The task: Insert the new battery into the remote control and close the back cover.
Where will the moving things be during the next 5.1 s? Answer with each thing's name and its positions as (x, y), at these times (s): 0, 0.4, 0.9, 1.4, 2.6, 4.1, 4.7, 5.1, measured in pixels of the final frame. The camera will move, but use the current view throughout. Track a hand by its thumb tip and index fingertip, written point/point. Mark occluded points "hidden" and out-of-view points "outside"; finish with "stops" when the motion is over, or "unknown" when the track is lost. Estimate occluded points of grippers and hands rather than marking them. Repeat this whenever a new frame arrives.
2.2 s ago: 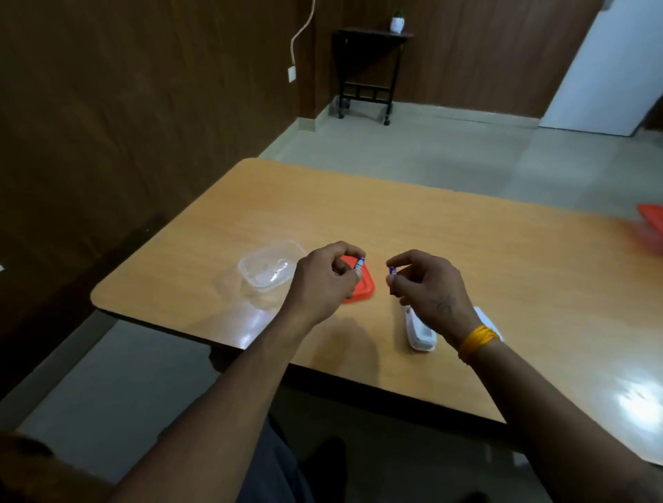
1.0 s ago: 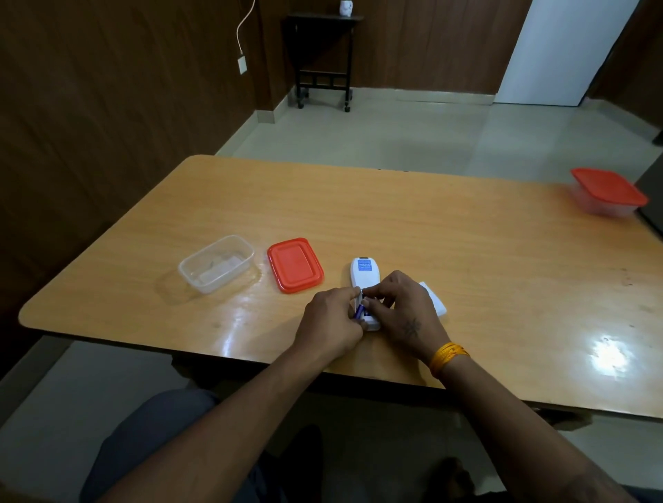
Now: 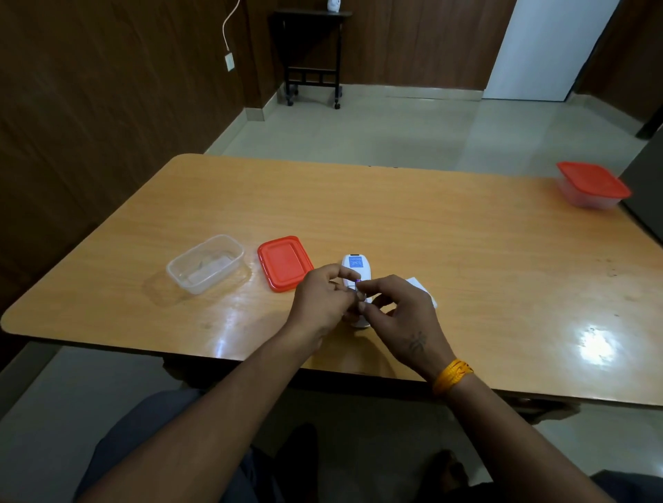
white remote control: (357, 289) (357, 289) (356, 289) (357, 290) (362, 289) (376, 264) (380, 262) (386, 270)
white battery cover: (422, 291) (422, 291) (422, 291) (422, 291) (416, 293) (384, 287) hidden hidden
left hand: (355, 298)/(358, 282) (353, 288)/(361, 275) (368, 316)/(355, 291) (363, 311)/(358, 291) (388, 288)/(349, 285) (358, 236)/(390, 259) (365, 237)/(394, 257) (381, 263)/(379, 263)
right hand: (364, 304)/(361, 286) (370, 289)/(369, 277) (367, 295)/(367, 291) (363, 305)/(362, 301) (409, 293)/(429, 287) (375, 292)/(386, 284) (376, 286)/(390, 283) (401, 275)/(396, 279)

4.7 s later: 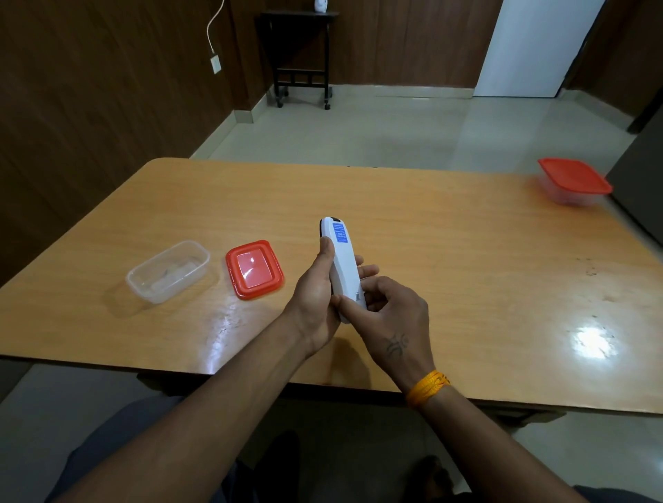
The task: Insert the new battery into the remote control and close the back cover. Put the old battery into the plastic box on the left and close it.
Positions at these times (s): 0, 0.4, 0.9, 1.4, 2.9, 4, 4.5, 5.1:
white remote control: (343, 268) (354, 275) (361, 289) stops
red plastic lid: (254, 269) (254, 269) (254, 269) (254, 269) (180, 250) (179, 268) (180, 267) (187, 272)
clear plastic box: (169, 272) (169, 272) (169, 272) (169, 272) (169, 272) (176, 283) (175, 283) (181, 286)
left hand: (327, 241)/(361, 261) (348, 268)/(348, 268) (354, 292)/(347, 282) (321, 266)/(323, 272) (130, 263)/(132, 266) (136, 267)/(135, 282) (139, 244)/(159, 274) (148, 244)/(172, 278)
right hand: (336, 293)/(354, 289) (368, 280)/(362, 284) (372, 288)/(370, 296) (364, 276)/(362, 274) (221, 256)/(203, 246) (203, 244)/(206, 252) (175, 232)/(192, 259) (192, 219)/(192, 263)

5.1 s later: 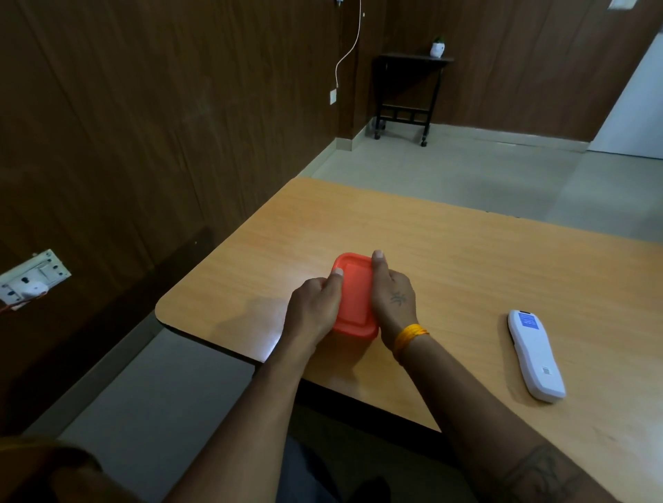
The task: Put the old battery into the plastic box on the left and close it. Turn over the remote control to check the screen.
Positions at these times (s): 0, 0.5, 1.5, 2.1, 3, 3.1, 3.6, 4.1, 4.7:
white remote control: (536, 354) (536, 354) (536, 354) (536, 354) (536, 354) (536, 354) (531, 348) (513, 314) (479, 282)
red plastic lid: (355, 295) (346, 308) (229, 283) (207, 280) (195, 276) stops
clear plastic box: (354, 308) (345, 320) (230, 297) (206, 298) (199, 288) stops
left hand: (337, 263)/(341, 297) (331, 253)/(331, 296) (195, 279)/(200, 271) (163, 277)/(160, 266) (389, 278)/(395, 280) (433, 284)/(439, 289) (515, 318)/(518, 325) (505, 312)/(514, 326) (471, 291)/(472, 279)
right hand: (382, 247)/(367, 288) (365, 256)/(355, 298) (248, 296)/(236, 298) (223, 284)/(219, 285) (448, 302)/(434, 309) (490, 307)/(477, 317) (528, 347)/(549, 342) (528, 310)/(520, 323) (499, 284)/(497, 288)

